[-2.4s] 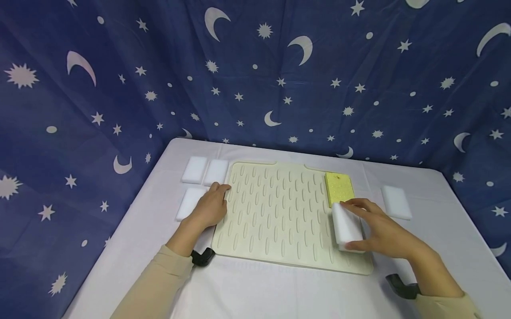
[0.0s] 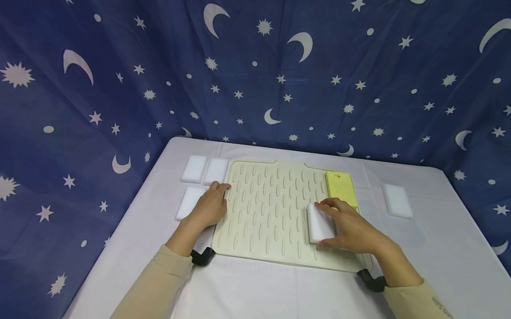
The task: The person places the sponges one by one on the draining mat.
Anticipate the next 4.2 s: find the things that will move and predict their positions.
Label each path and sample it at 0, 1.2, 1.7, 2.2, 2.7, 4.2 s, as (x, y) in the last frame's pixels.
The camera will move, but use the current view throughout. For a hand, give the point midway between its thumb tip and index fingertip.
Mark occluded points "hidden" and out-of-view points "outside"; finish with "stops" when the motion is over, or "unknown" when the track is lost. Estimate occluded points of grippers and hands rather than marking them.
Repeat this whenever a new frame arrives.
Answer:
right hand: (315, 225) (312, 225) (312, 225) (312, 225) (313, 225) (340, 204)

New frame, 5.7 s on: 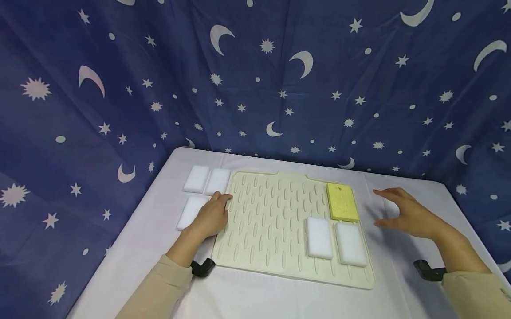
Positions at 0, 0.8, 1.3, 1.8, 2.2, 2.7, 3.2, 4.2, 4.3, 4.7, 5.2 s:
white rectangular sponge: (399, 212) (399, 212) (399, 212) (398, 214) (398, 213) (396, 213) (395, 213) (385, 206) (382, 205) (373, 201) (363, 199)
right hand: (371, 207) (381, 208) (388, 210) (391, 212) (391, 213) (391, 213) (388, 212) (375, 205) (373, 204) (363, 201) (353, 199)

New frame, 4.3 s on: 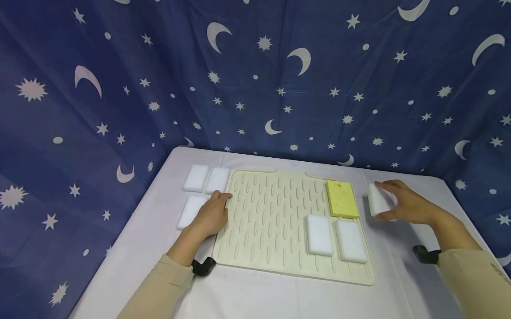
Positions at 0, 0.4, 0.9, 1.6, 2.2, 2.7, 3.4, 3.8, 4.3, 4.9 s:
white rectangular sponge: (382, 201) (372, 198) (362, 196) (349, 194) (338, 193) (330, 193) (322, 192) (318, 193) stops
right hand: (372, 201) (363, 198) (352, 196) (339, 193) unknown

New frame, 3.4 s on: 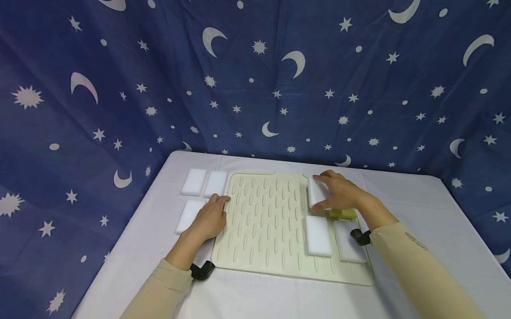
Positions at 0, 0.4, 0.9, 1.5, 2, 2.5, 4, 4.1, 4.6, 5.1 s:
right hand: (312, 191) (308, 192) (305, 193) (305, 194) (304, 194) (304, 194) (321, 188) (322, 189) (329, 190) (334, 192)

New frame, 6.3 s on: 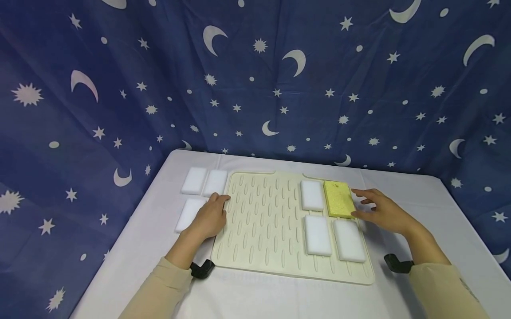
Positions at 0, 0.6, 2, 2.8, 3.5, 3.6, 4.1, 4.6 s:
left hand: (227, 203) (227, 203) (227, 203) (227, 203) (227, 203) (226, 202) (225, 201) (215, 203)
right hand: (350, 201) (354, 207) (352, 215) stops

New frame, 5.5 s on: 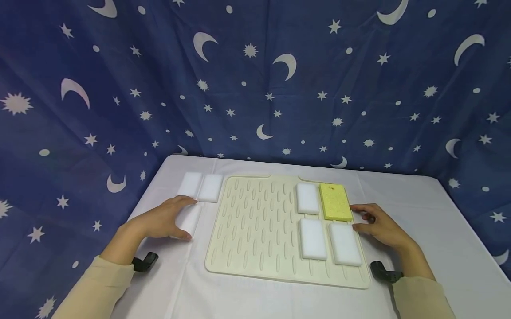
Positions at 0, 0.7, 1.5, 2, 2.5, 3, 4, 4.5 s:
white rectangular sponge: (185, 220) (185, 220) (188, 220) (193, 217) (201, 213) (211, 208) (223, 203) hidden
left hand: (193, 219) (193, 221) (195, 218) (200, 215) (208, 212) (218, 207) (231, 202) unknown

